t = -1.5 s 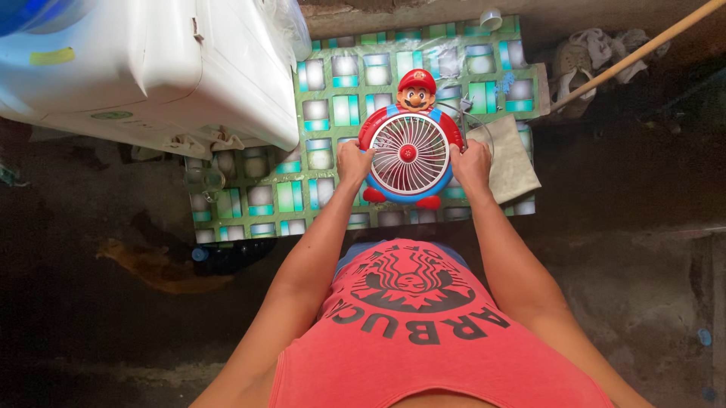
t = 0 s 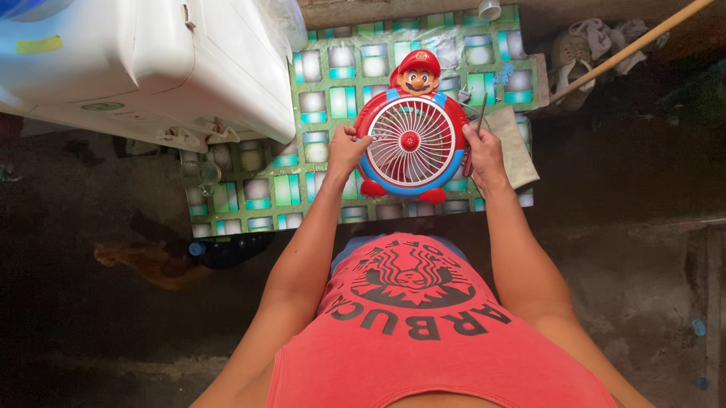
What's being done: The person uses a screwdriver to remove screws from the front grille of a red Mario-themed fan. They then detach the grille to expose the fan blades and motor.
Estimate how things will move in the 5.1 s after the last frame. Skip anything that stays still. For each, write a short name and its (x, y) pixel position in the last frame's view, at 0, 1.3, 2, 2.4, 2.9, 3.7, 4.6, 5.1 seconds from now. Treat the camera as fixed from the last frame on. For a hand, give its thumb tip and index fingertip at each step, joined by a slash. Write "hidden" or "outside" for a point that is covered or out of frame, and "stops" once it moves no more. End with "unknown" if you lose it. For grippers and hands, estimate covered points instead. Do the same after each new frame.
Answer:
Mario fan front cover with white grille: (410, 139) (438, 112) (487, 142) (496, 172) (489, 171) (499, 165) (488, 150) (516, 142)
screwdriver with red handle: (475, 136) hidden (552, 162) (541, 200) (525, 199) (542, 178) (602, 164) (537, 178)
beige cloth: (512, 150) (512, 150) (512, 150) (512, 150) hidden hidden (603, 138) (516, 148)
left hand: (370, 138)/(353, 132) (407, 126)/(399, 92) (443, 149)/(441, 130) (467, 167)/(452, 140) (476, 189)/(472, 153) (469, 205)/(481, 193) (472, 191)/(476, 178) (483, 153)/(485, 151)
right hand: (467, 126)/(461, 130) (496, 85)/(490, 87) (539, 155)/(535, 160) (532, 194)/(528, 198) (517, 193)/(513, 195) (542, 185)/(530, 178) (587, 168)/(585, 162) (533, 168)/(531, 166)

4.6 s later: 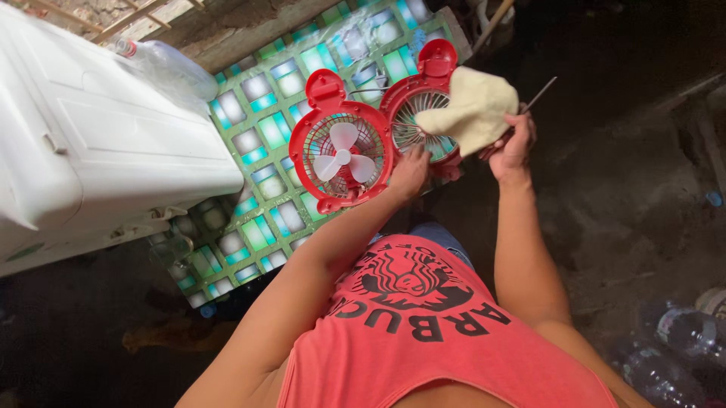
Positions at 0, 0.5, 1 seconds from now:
Mario fan front cover with white grille: (424, 122) (440, 111) (423, 98)
screwdriver with red handle: (526, 108) (476, 137) (397, 43)
beige cloth: (474, 109) (424, 129) (412, 138)
left hand: (425, 167)/(426, 153) (415, 131)/(418, 128) (406, 149)/(413, 141)
right hand: (513, 116)/(510, 111) (468, 129)/(467, 127) (398, 53)/(399, 43)

